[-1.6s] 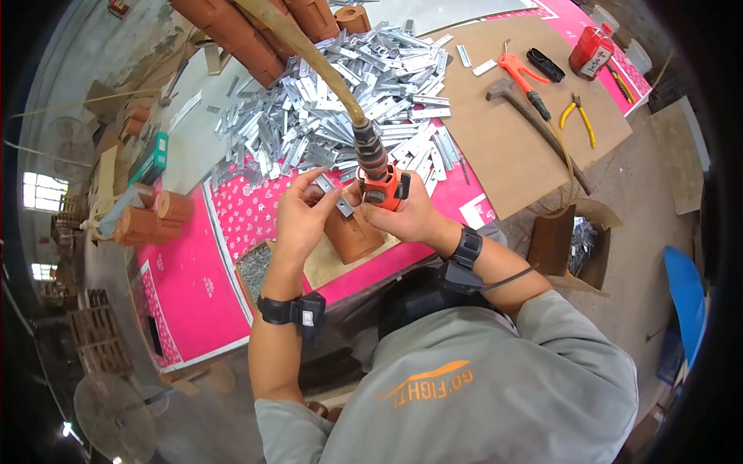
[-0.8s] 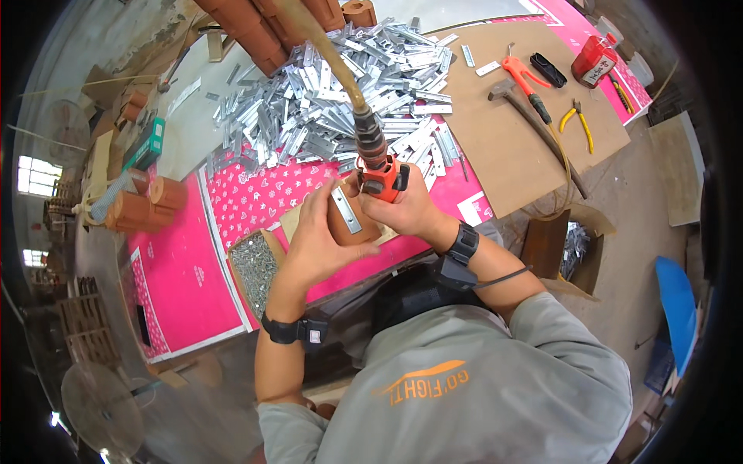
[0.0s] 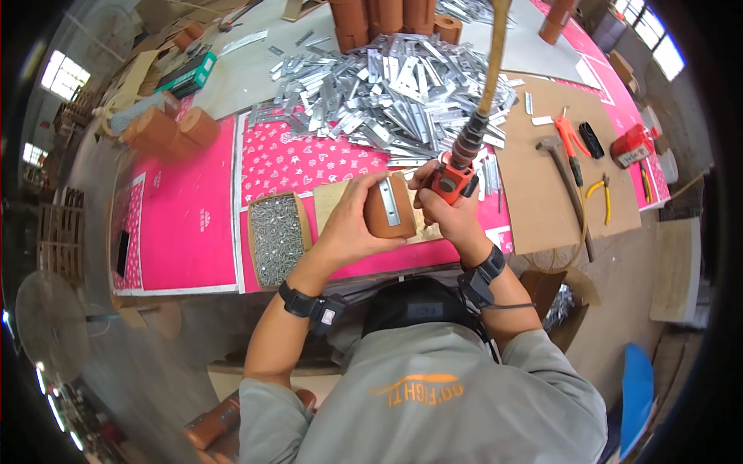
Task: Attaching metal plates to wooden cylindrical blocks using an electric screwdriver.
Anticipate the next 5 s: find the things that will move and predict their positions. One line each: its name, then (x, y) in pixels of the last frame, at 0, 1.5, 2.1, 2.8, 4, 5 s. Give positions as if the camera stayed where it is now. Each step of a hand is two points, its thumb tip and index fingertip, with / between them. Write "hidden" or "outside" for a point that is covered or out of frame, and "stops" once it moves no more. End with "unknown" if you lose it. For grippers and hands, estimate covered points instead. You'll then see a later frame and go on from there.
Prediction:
orange power screwdriver: (455, 174) (444, 173) (477, 140) (448, 145) (408, 139) (433, 140)
small silver screw: hidden (265, 235) (314, 235) (389, 234) hidden hidden
left hand: (403, 241)/(386, 175) (276, 229)/(272, 229) (348, 234)/(353, 221) (388, 240)/(386, 235) (410, 244)/(371, 186) (283, 237)/(279, 234)
right hand: (420, 193)/(420, 175) (418, 192)/(415, 169) (431, 167)/(422, 142) (402, 175)/(383, 147) (375, 171)/(366, 153) (402, 168)/(392, 144)

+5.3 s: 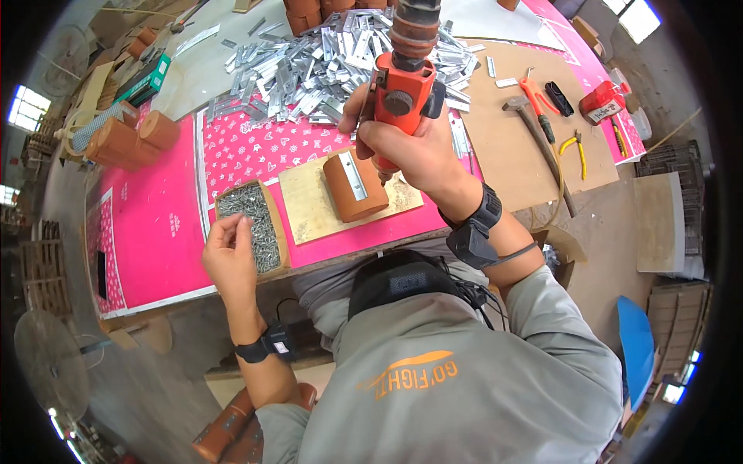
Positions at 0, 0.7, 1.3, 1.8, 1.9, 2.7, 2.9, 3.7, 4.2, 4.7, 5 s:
orange power screwdriver: (402, 95) (391, 69) (392, 81) (353, 70) (354, 72) (331, 94) (412, 86) (466, 158) (465, 156) (480, 159) (476, 156)
brown wooden cylindrical block: (354, 186) (354, 186) (354, 186) (354, 186) (354, 186) (366, 188) (365, 180) (371, 176) (376, 176) (383, 168) (383, 168)
small silver screw: (244, 216) (348, 191) (356, 191) (349, 161) (350, 162) hidden hidden hidden hidden hidden hidden
left hand: (242, 221)/(240, 216) (348, 197)/(349, 191) (354, 199)/(351, 195) (348, 170)/(345, 158) (350, 170)/(348, 161) (381, 211)/(355, 146) (370, 215)/(349, 151) (364, 218)/(339, 140) (359, 219)/(342, 150) (408, 176)/(409, 166) (404, 185)/(415, 157)
right hand: (366, 128)/(355, 109) (346, 105)/(323, 84) (343, 123)/(323, 104) (323, 105)/(315, 91) (326, 106)/(316, 86) (315, 127)/(306, 104) (377, 115)/(372, 97) (443, 175)/(440, 157) (450, 171)/(446, 155) (455, 169)/(455, 153) (454, 169)/(452, 153)

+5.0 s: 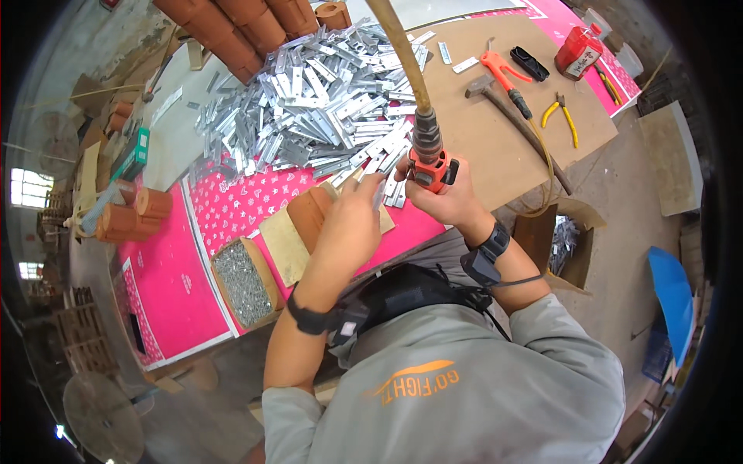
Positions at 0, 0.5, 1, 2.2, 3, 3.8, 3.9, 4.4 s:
orange power screwdriver: (431, 166) (428, 166) (426, 164) (425, 164) (435, 163) (445, 151) (450, 150) (434, 158)
brown wooden cylindrical block: (311, 215) (311, 215) (311, 215) (311, 215) (314, 222) (308, 228) stops
silver metal plate: (378, 193) (265, 190) (290, 193) (315, 212) (313, 215) (310, 220) stops
left hand: (371, 210)/(376, 180) (267, 218)/(250, 167) (293, 193)/(281, 167) (314, 209)/(306, 191) (339, 251)/(303, 191) (346, 252)/(298, 190) (319, 247)/(273, 205) (248, 273)/(243, 269)
right hand: (410, 186)/(404, 170) (408, 187)/(402, 171) (406, 184)/(402, 171) (408, 185)/(401, 171) (411, 185)/(405, 168) (416, 178)/(409, 160) (425, 176)/(419, 158) (411, 182)/(404, 165)

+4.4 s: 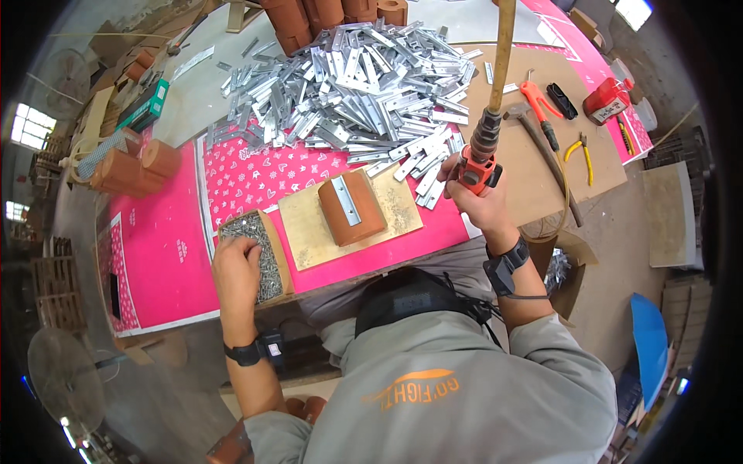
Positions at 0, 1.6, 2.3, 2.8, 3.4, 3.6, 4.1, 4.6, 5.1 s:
orange power screwdriver: (477, 167) (474, 164) (417, 114) (378, 117) (366, 133) (354, 130) (335, 135) (330, 150) (351, 143)
small silver screw: hidden hidden (337, 238) (355, 232) (357, 229) (358, 220) (353, 207) hidden hidden
left hand: (255, 249)/(250, 245) (267, 244)/(262, 240) (340, 247)/(339, 239) (353, 243)/(352, 234) (359, 240)/(351, 232) (355, 228)/(347, 220) (355, 215)/(347, 206) (360, 215)/(343, 192) (358, 219)/(348, 212)
right hand: (450, 185)/(448, 167) (438, 187)/(434, 167) (360, 159)/(329, 123) (330, 160)/(298, 136) (321, 187)/(300, 160) (316, 184)/(298, 160) (311, 171)/(298, 142) (304, 192)/(290, 161) (319, 178)/(306, 164)

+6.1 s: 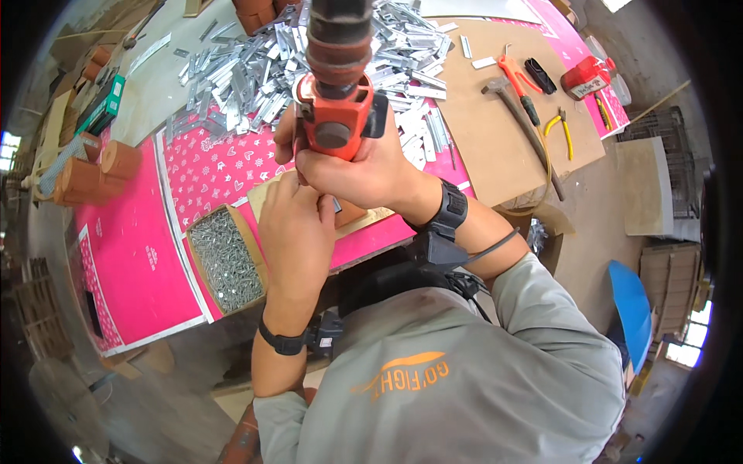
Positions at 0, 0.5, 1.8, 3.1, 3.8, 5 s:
orange power screwdriver: (337, 118) (393, 90) (333, 115) (371, 114) (323, 108) (339, 101)
small silver screw: hidden (310, 226) hidden (337, 213) (332, 192) hidden
left hand: (323, 194)/(319, 186) (306, 229)/(300, 213) (337, 232)/(331, 227) (338, 220)/(330, 215) (336, 202)/(326, 195) (227, 257)/(219, 254)
right hand: (303, 161)/(284, 125) (345, 133)/(324, 95) (299, 161)/(280, 133) (317, 158)/(296, 128) (293, 153)/(273, 129) (303, 137)/(282, 121)

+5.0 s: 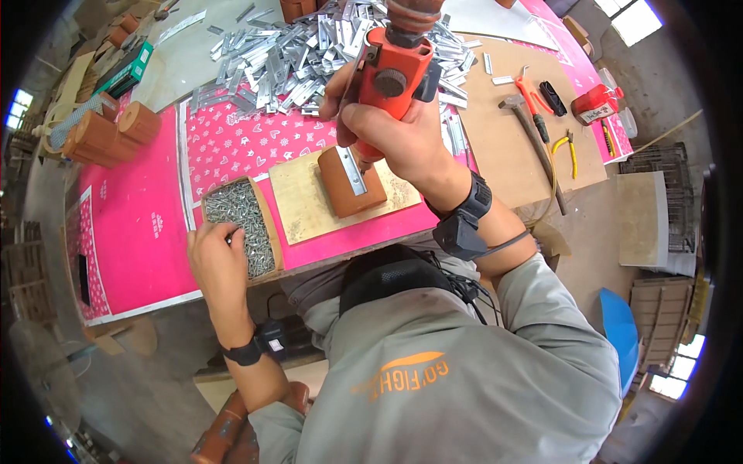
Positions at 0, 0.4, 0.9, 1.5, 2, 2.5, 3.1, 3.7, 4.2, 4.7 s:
orange power screwdriver: (389, 84) (400, 79) (410, 68) (413, 68) (417, 71) (389, 65) (364, 61) (358, 72) (398, 63) (396, 117)
small silver screw: hidden hidden (251, 210) (346, 188) (350, 192) (349, 165) (343, 153) hidden hidden hidden
left hand: (238, 233)/(229, 229) (220, 221)/(214, 223) (252, 210)/(251, 212) (344, 193)/(345, 188) (351, 197)/(346, 194) (348, 174)/(343, 170) (344, 161)/(337, 154) (384, 209)/(327, 140) (377, 202)/(329, 138) (347, 229)/(300, 157)
right hand: (352, 109)/(334, 93) (359, 108)/(346, 89) (365, 99)/(351, 76) (360, 103)/(329, 82) (366, 109)/(333, 87) (344, 96)/(329, 79) (330, 92)/(322, 68) (325, 108)/(317, 99) (361, 95)/(350, 68) (369, 144)/(368, 118)

